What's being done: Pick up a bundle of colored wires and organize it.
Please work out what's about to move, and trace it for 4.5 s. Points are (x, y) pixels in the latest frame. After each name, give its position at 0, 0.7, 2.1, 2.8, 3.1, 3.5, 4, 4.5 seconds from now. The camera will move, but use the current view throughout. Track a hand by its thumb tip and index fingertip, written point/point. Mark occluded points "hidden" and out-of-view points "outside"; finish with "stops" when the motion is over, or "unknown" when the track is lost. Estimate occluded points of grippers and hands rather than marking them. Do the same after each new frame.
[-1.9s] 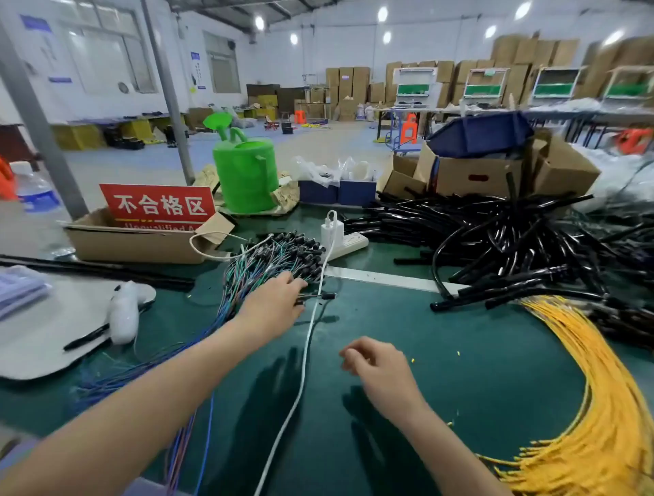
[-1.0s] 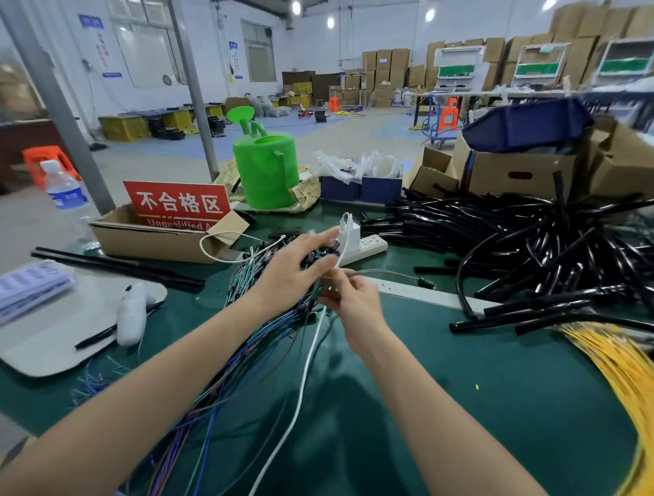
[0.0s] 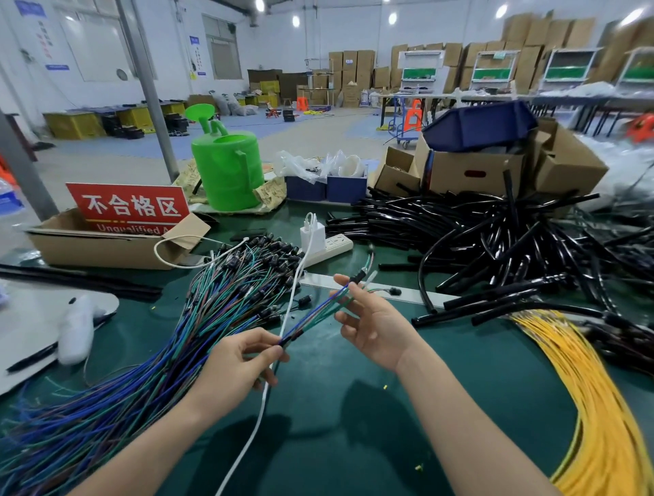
blue-green multicolored wire bundle: (317, 312) (397, 324) (418, 345) (415, 340) (414, 346) (415, 344) (418, 347) (412, 339)
single yellow wire: hidden hidden (497, 365) (481, 374) (481, 381) (477, 378) (472, 372) (447, 358)
left hand: (276, 350)/(282, 351) (248, 401)/(261, 401) (396, 403)/(409, 399) (406, 408)/(429, 403) (408, 428)/(391, 421) (390, 395)/(382, 402) (399, 403)/(404, 418) (394, 408)/(390, 410)
right hand: (339, 289)/(329, 281) (461, 241)/(457, 249) (503, 285)/(499, 288) (461, 347)/(480, 321) (511, 437)/(516, 436) (496, 435)/(519, 453) (469, 408)/(464, 409) (420, 390)/(418, 396)

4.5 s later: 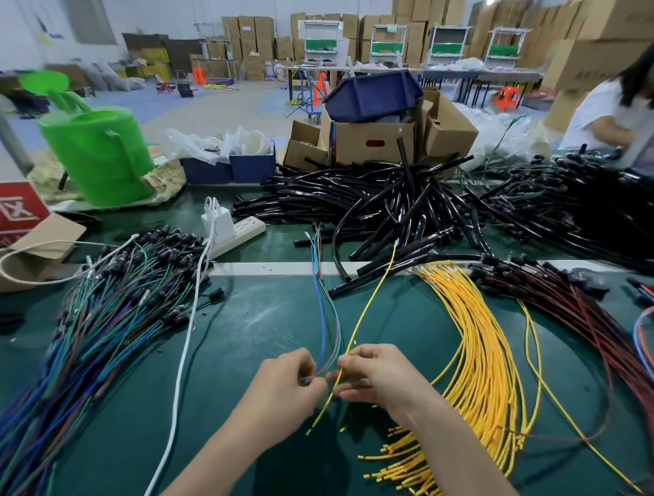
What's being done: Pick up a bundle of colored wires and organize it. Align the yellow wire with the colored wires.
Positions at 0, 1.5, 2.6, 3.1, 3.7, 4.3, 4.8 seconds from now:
blue-green multicolored wire bundle: (327, 312) (330, 306) (330, 307) (330, 306) (354, 278) stops
single yellow wire: (360, 322) (363, 304) (351, 310) (352, 306) (363, 315) stops
dark red and black wire pair: hidden hidden hidden hidden hidden (582, 317) (524, 295)
left hand: (315, 382)/(311, 385) (294, 378)/(306, 369) (289, 384)/(297, 381) (287, 385)/(298, 392) (360, 361)/(370, 372) stops
right hand: (337, 359)/(336, 365) (317, 344)/(319, 340) (318, 358)/(301, 363) (317, 350)/(302, 355) (533, 300)/(525, 291) (529, 297)/(529, 287) unknown

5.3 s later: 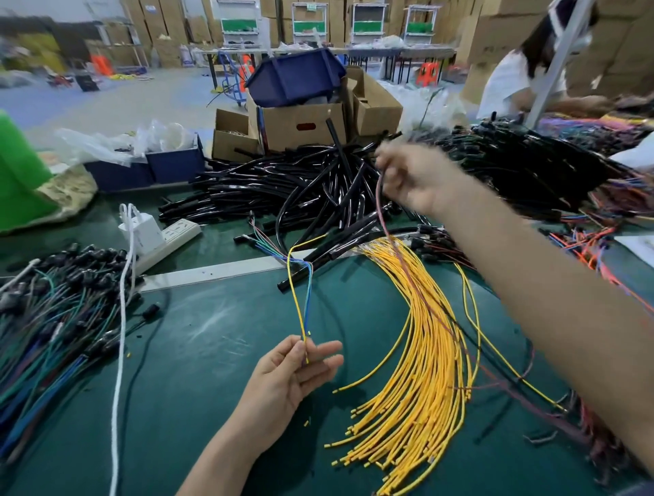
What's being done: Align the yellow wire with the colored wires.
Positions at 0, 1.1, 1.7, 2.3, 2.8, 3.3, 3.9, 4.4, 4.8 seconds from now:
blue-green multicolored wire bundle: (309, 281) (300, 267) (303, 267) (301, 269) (305, 265) (304, 268) (296, 268) (302, 273) (296, 272)
single yellow wire: (295, 299) (305, 291) (308, 294) (310, 291) (313, 293) (312, 298) (307, 299) (316, 289) (315, 262)
dark red and black wire pair: (393, 245) (325, 270) (333, 266) (325, 264) (328, 259) (325, 258) (316, 258) (330, 252) (278, 240)
orange and blue wire pair: (560, 294) (560, 294) (560, 294) (560, 267) (560, 255) (533, 198) (356, 254) (341, 240) (383, 258)
left hand: (305, 344)/(315, 352) (305, 347)/(317, 355) (303, 344)/(320, 343) (307, 356)/(320, 353) (309, 356)/(324, 353) (311, 353)/(324, 353) (314, 352)/(327, 355) (316, 357)/(332, 348) (305, 360)/(318, 376)
right hand: (381, 152)/(381, 155) (306, 308)/(303, 312) (313, 297)/(312, 300) (473, 238)/(476, 245) (548, 273)/(558, 281) (601, 102)/(567, 113) (361, 216)/(350, 243) (345, 227)/(339, 247) (304, 334)/(291, 326)

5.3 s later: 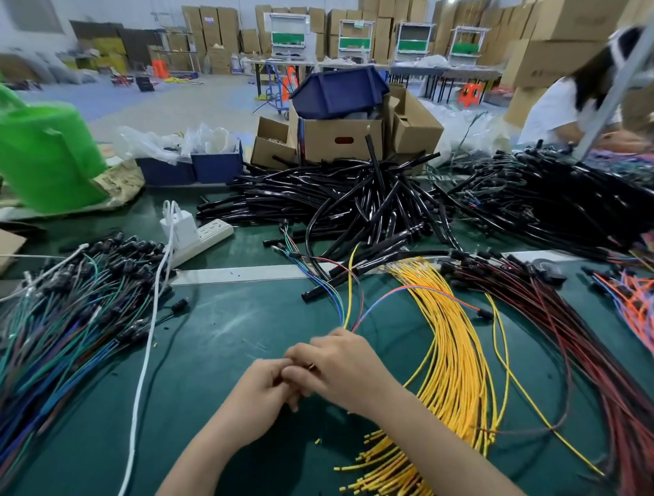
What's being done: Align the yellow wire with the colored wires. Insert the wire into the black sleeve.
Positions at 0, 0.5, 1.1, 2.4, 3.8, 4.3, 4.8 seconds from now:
blue-green multicolored wire bundle: (333, 295) (341, 301) (342, 300) (344, 302) (358, 305) (352, 299) (348, 296)
single yellow wire: (349, 291) (364, 298) (365, 293) (369, 294) (381, 294) (381, 289) (378, 287)
dark red and black wire pair: (353, 275) (353, 281) (353, 280) (357, 283) (376, 289) (367, 280) (365, 280)
orange and blue wire pair: (407, 288) (409, 299) (411, 299) (422, 298) (455, 289) (446, 295) (446, 299)
black sleeve tube: hidden (405, 255) (405, 255) (405, 255) (419, 248) (360, 232) (230, 197)
left hand: (298, 377)/(312, 395) (294, 354)/(304, 352) (286, 346)/(299, 339) (294, 356)/(302, 352) (379, 248)/(382, 239) unknown
right hand: (283, 366)/(287, 350) (305, 358)/(297, 342) (316, 349)/(311, 332) (309, 355)/(302, 339) (331, 346)/(327, 340) stops

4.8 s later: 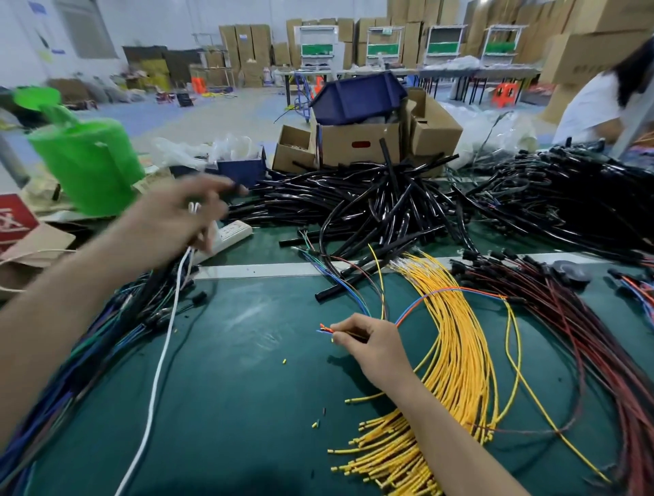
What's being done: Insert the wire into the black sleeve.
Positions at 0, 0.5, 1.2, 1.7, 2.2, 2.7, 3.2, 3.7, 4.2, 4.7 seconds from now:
blue-green multicolored wire bundle: (352, 291) (339, 281) (346, 285) (347, 285) (347, 284) (345, 284) (348, 288) (351, 289) stops
black sleeve tube: (227, 191) (312, 338) (264, 366) (269, 361) (240, 366) (221, 377) (214, 379) stops
left hand: (230, 206)/(243, 185) (329, 343)/(327, 348) (293, 357)/(297, 368) (305, 360)/(308, 370) (326, 359)/(327, 326) (316, 329)/(321, 329) (319, 339)/(327, 340) (319, 342)/(330, 333) (324, 347)/(332, 335) (330, 355)/(342, 346)
right hand: (334, 335)/(330, 332) (362, 304)/(362, 306) (351, 311)/(354, 314) (348, 314)/(352, 316) (341, 320)/(343, 324) (345, 321)/(341, 314) (338, 337)/(333, 330) (343, 339)/(334, 335) (339, 349)/(332, 346) (336, 352)/(332, 349)

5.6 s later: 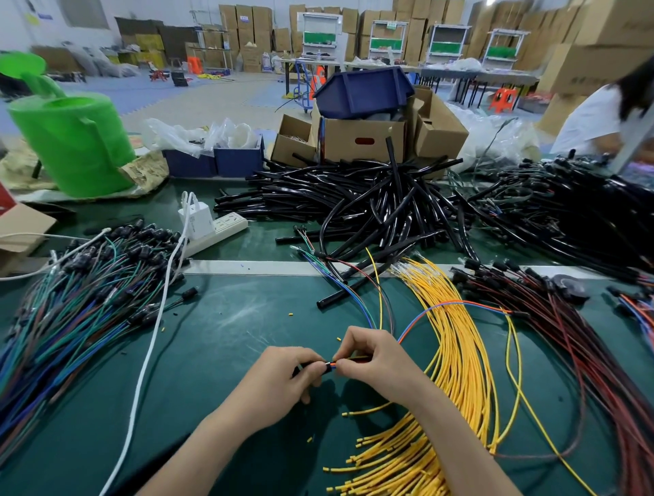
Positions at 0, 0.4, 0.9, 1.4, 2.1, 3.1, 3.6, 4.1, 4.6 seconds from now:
blue-green multicolored wire bundle: (353, 296) (350, 294) (331, 288) (296, 290) (277, 303) (323, 329) (326, 343) (329, 329) hidden
single yellow wire: (379, 288) (376, 290) (323, 341) (298, 283) (272, 302) (325, 330) (327, 345) hidden hidden
dark red and black wire pair: (375, 284) (374, 286) (357, 281) hidden hidden hidden hidden hidden hidden
orange and blue wire pair: (437, 306) (433, 309) (419, 308) (301, 293) (283, 304) (325, 334) (327, 348) hidden hidden
black sleeve tube: (209, 430) (313, 376) (274, 360) (249, 313) (240, 314) (168, 403) (288, 350) (304, 338) (275, 330)
left hand: (320, 362)/(322, 376) (334, 369)/(332, 385) (296, 351)/(299, 367) (267, 299)/(274, 323) (245, 306)/(248, 328) (305, 330)/(297, 350) (281, 348)/(271, 372) (291, 338)/(289, 364) (223, 413)/(239, 412)
right hand: (333, 365)/(337, 363) (342, 353)/(333, 347) (333, 302)/(355, 328) (309, 236)/(334, 278) (285, 267)/(310, 287) (308, 340)/(306, 307) (325, 346)/(312, 318) (292, 355)/(326, 320) (327, 256)/(346, 253)

